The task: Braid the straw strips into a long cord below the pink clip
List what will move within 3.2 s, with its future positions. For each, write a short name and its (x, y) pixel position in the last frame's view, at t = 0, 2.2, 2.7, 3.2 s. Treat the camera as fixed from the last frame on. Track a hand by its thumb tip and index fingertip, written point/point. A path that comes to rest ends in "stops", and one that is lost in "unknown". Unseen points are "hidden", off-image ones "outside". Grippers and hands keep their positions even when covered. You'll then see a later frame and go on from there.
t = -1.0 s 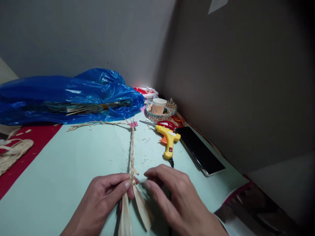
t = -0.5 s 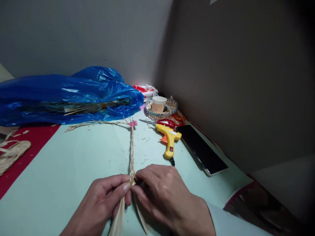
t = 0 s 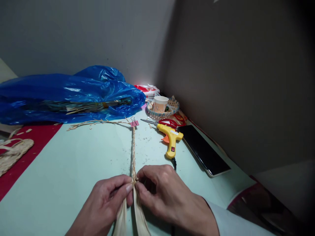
right hand: (140, 185)/(140, 191) (136, 186)/(139, 193) (141, 187)/(144, 198) (137, 188)/(136, 197)

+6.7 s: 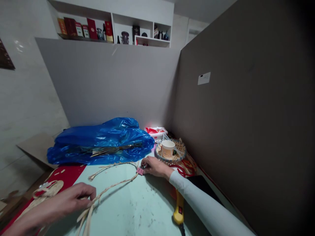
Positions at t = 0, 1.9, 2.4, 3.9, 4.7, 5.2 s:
braided straw cord: (118, 184) (138, 164) (142, 156) (144, 152) (138, 152) (137, 150)
pink binder clip: (141, 170) (148, 142) (150, 140) (141, 169) (138, 172) (140, 165)
left hand: (93, 201)/(95, 204) (119, 189)/(113, 198) (135, 172)/(133, 182) (137, 180)/(131, 189) (136, 184)/(133, 189) (140, 176)/(134, 178)
right hand: (141, 171)/(140, 166) (148, 139)/(147, 139) (153, 137)/(151, 137) (143, 166)/(141, 168) (140, 170)/(143, 170) (145, 163)/(141, 166)

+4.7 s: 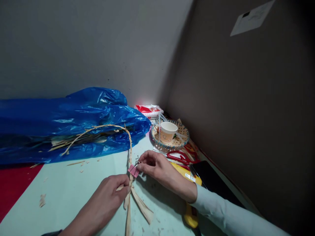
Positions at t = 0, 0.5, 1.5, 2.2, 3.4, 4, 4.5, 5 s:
pink binder clip: (134, 170) (135, 158) (138, 162) stops
left hand: (131, 185)/(127, 194) (136, 173)/(128, 179) (141, 180)/(135, 186) (143, 180)/(135, 188) (143, 180)/(138, 184) (142, 179)/(138, 187) (145, 183)/(138, 191) (142, 182)/(139, 188)
right hand: (136, 168)/(139, 165) (141, 155)/(136, 159) (142, 179)/(137, 183) (144, 179)/(140, 182) (144, 178)/(141, 183) (145, 179)/(143, 187) (140, 193)/(140, 201) (138, 205)/(131, 203)

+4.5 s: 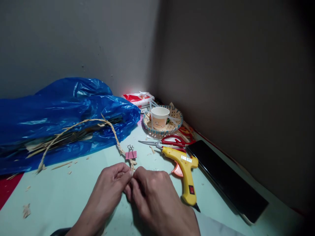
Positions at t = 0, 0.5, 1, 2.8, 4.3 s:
left hand: (139, 173)/(133, 183) (136, 173)/(134, 179) (138, 178)/(134, 180) (141, 187)/(137, 203) (138, 178)/(131, 186)
right hand: (135, 184)/(136, 191) (132, 197)/(126, 196) (136, 172)/(137, 186) (136, 174)/(137, 178) (131, 196)/(128, 193)

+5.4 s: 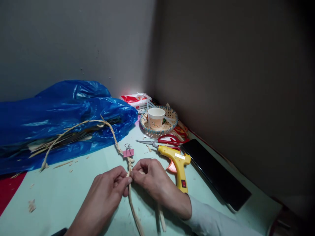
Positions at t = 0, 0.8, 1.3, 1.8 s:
left hand: (130, 176)/(124, 191) (131, 198)/(138, 186) (137, 177)/(134, 181) (135, 171)/(131, 182)
right hand: (133, 174)/(132, 179) (135, 177)/(133, 183) (135, 175)/(133, 184) (137, 175)/(137, 186)

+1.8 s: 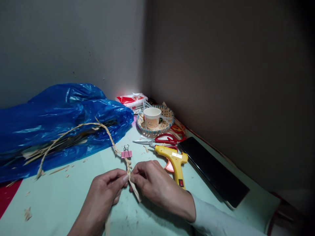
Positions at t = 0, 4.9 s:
right hand: (134, 176)/(134, 188) (187, 152)/(176, 147)

